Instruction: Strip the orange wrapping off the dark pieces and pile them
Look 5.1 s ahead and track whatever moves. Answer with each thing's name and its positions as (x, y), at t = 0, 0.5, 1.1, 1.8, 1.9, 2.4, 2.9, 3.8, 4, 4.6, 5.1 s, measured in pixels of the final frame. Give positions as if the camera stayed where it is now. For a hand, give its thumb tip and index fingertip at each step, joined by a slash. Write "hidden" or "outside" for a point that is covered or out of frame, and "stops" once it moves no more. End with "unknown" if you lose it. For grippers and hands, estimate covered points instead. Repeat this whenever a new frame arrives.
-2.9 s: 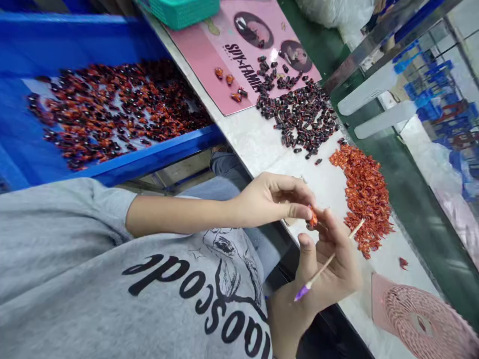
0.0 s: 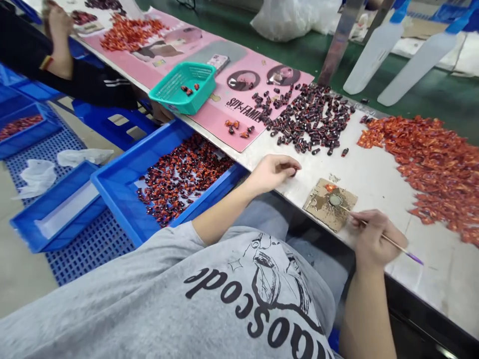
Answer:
wooden stick with purple tip: (380, 234) (388, 240) (378, 256) (387, 261) (390, 265) (389, 267) (437, 272) (470, 239) (412, 284) (390, 241) (328, 179)
small dark oval piece: (293, 171) (326, 200) (325, 208) (327, 214) (327, 215) (329, 218) (327, 219) (328, 233) (331, 238) (314, 206) (284, 180)
small orange plastic piece: hidden hidden hidden hidden hidden hidden hidden hidden (342, 246) (294, 179) (310, 185)
left hand: (290, 172)/(299, 170) (331, 205)/(329, 198) (332, 206)/(329, 199) (334, 216)/(330, 207) (334, 216)/(331, 207) (337, 221)/(332, 210) (337, 226)/(331, 212) (334, 243)/(336, 225) (335, 252)/(340, 234) (319, 210)/(320, 198) (285, 177)/(288, 173)
right hand: (378, 212)/(351, 216) (396, 214)/(353, 214) (381, 232)/(342, 223) (397, 243)/(350, 229) (401, 245)/(351, 230) (393, 247)/(349, 229) (473, 274)/(414, 241) (415, 217)/(421, 220) (361, 253)/(368, 252) (356, 223)/(359, 221) (313, 170)/(308, 174)

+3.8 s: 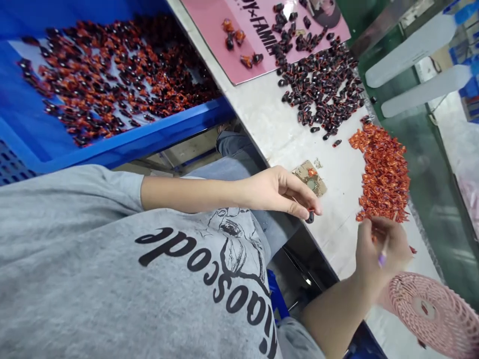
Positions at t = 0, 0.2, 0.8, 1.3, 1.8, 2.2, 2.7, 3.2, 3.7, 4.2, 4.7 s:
wooden stick with purple tip: (388, 240) (359, 270) (352, 235) (316, 163) (344, 204) (348, 227) (338, 237) (330, 230) (331, 230) (328, 225) (361, 259)
small dark oval piece: (310, 216) (310, 221) (301, 187) (276, 142) (314, 188) (316, 190) (315, 211) (307, 206) (306, 206) (306, 200) hidden
small orange plastic piece: hidden (328, 235) (299, 151) (313, 163) (329, 177) (325, 195) (313, 212) (305, 207) (310, 207) (311, 201) hidden
left hand: (312, 226)/(319, 211) (312, 235)/(322, 221) (313, 194)/(316, 182) (291, 144)/(291, 141) (326, 197)/(325, 185) (325, 200)/(327, 187) (322, 216)/(327, 219) (319, 214)/(313, 208) (312, 211)/(310, 208) (312, 207)/(308, 206) (262, 78)/(257, 76)
right hand: (364, 217)/(365, 219) (329, 239)/(334, 239) (330, 212)/(335, 212) (307, 148)/(300, 149) (326, 182)/(334, 178) (320, 201)/(340, 193) (311, 208)/(325, 206) (306, 205)/(314, 204) (303, 207)/(314, 201) (301, 207)/(316, 196) (363, 240)/(367, 234)

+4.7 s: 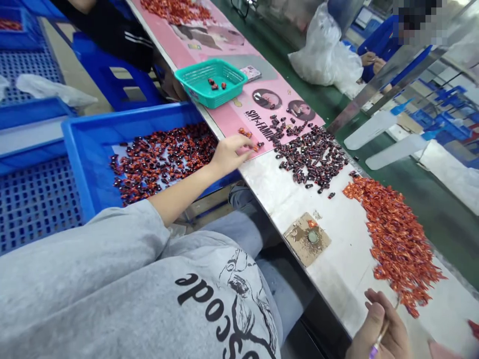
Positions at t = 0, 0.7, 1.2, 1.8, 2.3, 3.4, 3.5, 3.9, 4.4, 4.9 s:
wooden stick with purple tip: (383, 332) (385, 349) (384, 350) (377, 345) (359, 312) (357, 280) (345, 271) (360, 276) (351, 272) (349, 272)
small dark oval piece: hidden hidden hidden (271, 159) (293, 214) (310, 222) (309, 222) (310, 224) stops
left hand: (263, 157)/(260, 156) (263, 136)/(264, 135) (282, 166)/(282, 169) (274, 164)/(278, 155) (305, 214)/(298, 208) (315, 222)/(312, 215) (316, 222)/(313, 215) (315, 225)/(315, 218) stops
right hand: (378, 303)/(382, 295) (383, 313)/(386, 305) (385, 317)/(383, 306) (374, 320)/(369, 305) (353, 290)/(359, 277) (340, 257)/(325, 249) (332, 252)/(318, 247) (342, 253)/(329, 246) (331, 246)/(321, 237) (330, 246)/(326, 236)

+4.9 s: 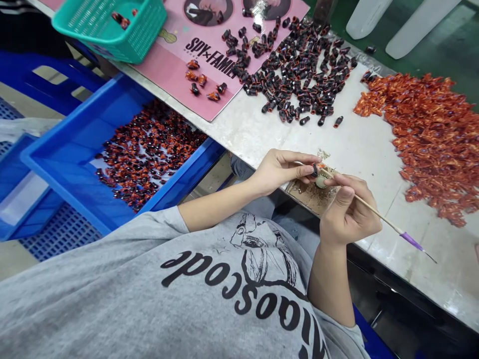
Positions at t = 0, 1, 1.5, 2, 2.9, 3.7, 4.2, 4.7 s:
wooden stick with purple tip: (373, 209) (375, 213) (425, 216) (433, 200) (368, 274) (340, 260) (336, 254) (333, 243)
small dark oval piece: (314, 171) (315, 173) (316, 173) (315, 194) (323, 230) (307, 232) (307, 224) (301, 219)
small orange plastic piece: hidden hidden hidden (401, 179) (350, 230) (318, 236) (317, 225) (310, 223)
left hand: (321, 170)/(322, 161) (321, 174)/(324, 164) (322, 176)/(321, 167) (322, 195)/(320, 185) (331, 238)/(338, 227) (323, 247)/(312, 240) (320, 240)/(308, 224) (313, 233)/(302, 223)
right hand: (342, 185)/(334, 175) (350, 188)/(340, 176) (413, 197)/(429, 205) (397, 180)/(395, 179) (340, 234)/(360, 224) (307, 223)/(309, 227) (300, 220)/(313, 218) (298, 212)/(301, 216)

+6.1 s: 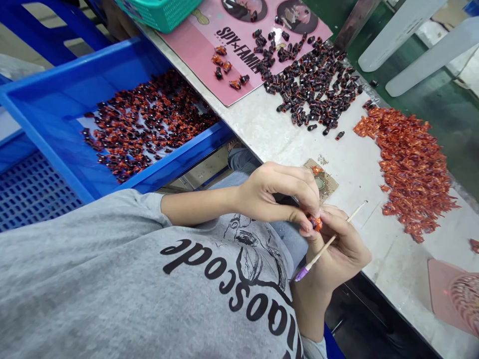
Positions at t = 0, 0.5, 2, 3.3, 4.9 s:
left hand: (319, 236)/(312, 222) (313, 258)/(313, 219) (323, 240)/(317, 216) (325, 233)/(342, 208) (329, 235)/(331, 215)

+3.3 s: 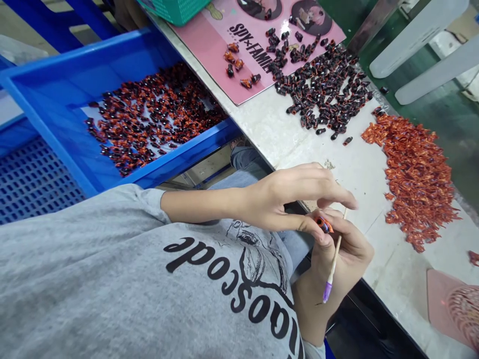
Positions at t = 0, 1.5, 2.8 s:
left hand: (332, 242)/(350, 218) (335, 244)/(338, 224) (258, 47)/(258, 55)

